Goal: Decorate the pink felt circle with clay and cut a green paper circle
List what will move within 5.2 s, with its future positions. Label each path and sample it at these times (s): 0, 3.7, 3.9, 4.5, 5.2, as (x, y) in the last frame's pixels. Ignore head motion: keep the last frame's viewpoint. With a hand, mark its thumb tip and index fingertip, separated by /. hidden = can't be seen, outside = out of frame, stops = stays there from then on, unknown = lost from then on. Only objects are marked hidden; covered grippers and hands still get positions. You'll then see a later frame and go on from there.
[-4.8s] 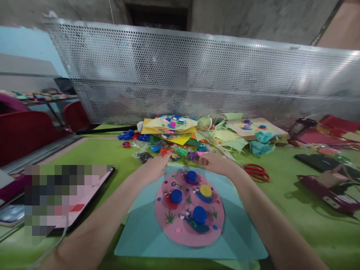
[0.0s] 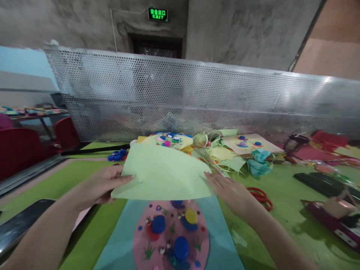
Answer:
light green paper sheet: (164, 174) (167, 162) (161, 159) (171, 161) (163, 162)
red-handled scissors: (259, 198) (232, 180) (232, 184) (241, 200) (237, 194)
left hand: (138, 176)/(135, 178) (151, 166)/(149, 159) (148, 164)/(144, 157) (150, 175)/(143, 167) (143, 172)/(139, 164)
right hand: (225, 187)/(205, 177) (227, 174)/(223, 182) (227, 176)/(222, 184) (229, 184)/(222, 192) (235, 185)/(221, 188)

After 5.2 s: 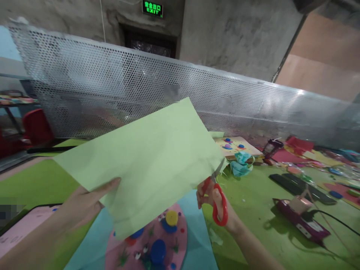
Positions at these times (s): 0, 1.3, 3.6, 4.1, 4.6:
light green paper sheet: (146, 164) (143, 165) hidden (130, 171) (127, 170)
red-handled scissors: (217, 196) (218, 189) (224, 189) (234, 207) (234, 224)
right hand: (214, 188)/(202, 191) (214, 178)/(209, 190) (214, 177)/(219, 191) (226, 202)/(218, 207) (241, 241)/(215, 234)

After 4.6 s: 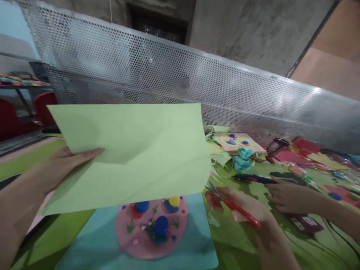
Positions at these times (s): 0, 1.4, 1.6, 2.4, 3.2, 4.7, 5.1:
light green paper sheet: (134, 154) (145, 180) (145, 180) (144, 171) (146, 171) (148, 183) (148, 183)
red-handled scissors: (233, 206) hidden (227, 242) (223, 234) (229, 239) (231, 245) (230, 245)
left hand: (104, 149)/(104, 152) (116, 160)/(113, 164) (117, 160)/(114, 165) (116, 155)/(111, 160) (117, 154)/(112, 165) (122, 159)/(115, 166) (121, 159)/(116, 166)

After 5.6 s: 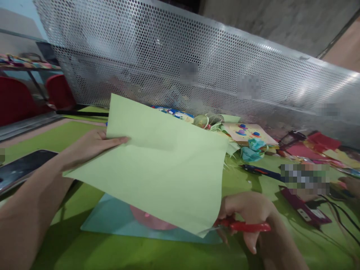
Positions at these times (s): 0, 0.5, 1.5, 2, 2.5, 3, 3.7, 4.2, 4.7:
light green paper sheet: (157, 167) (159, 170) (149, 156) (147, 153) (149, 156) (150, 160) (155, 164) (159, 166) (155, 160)
red-handled scissors: (235, 226) (232, 228) (229, 216) (229, 213) (227, 213) (230, 221) (230, 224) (227, 226) (225, 221)
left hand: (132, 140)/(128, 147) (133, 141)/(130, 149) (128, 136)/(122, 144) (127, 136)/(122, 142) (131, 138)/(123, 146) (130, 139)/(124, 146) (133, 142)/(127, 149) stops
right hand: outside/(222, 244) outside/(225, 246) (241, 256)/(230, 234) (235, 248)/(228, 229) (229, 242)/(228, 226) (252, 258)/(235, 231) outside/(233, 239) outside/(230, 234) (238, 255)/(228, 235)

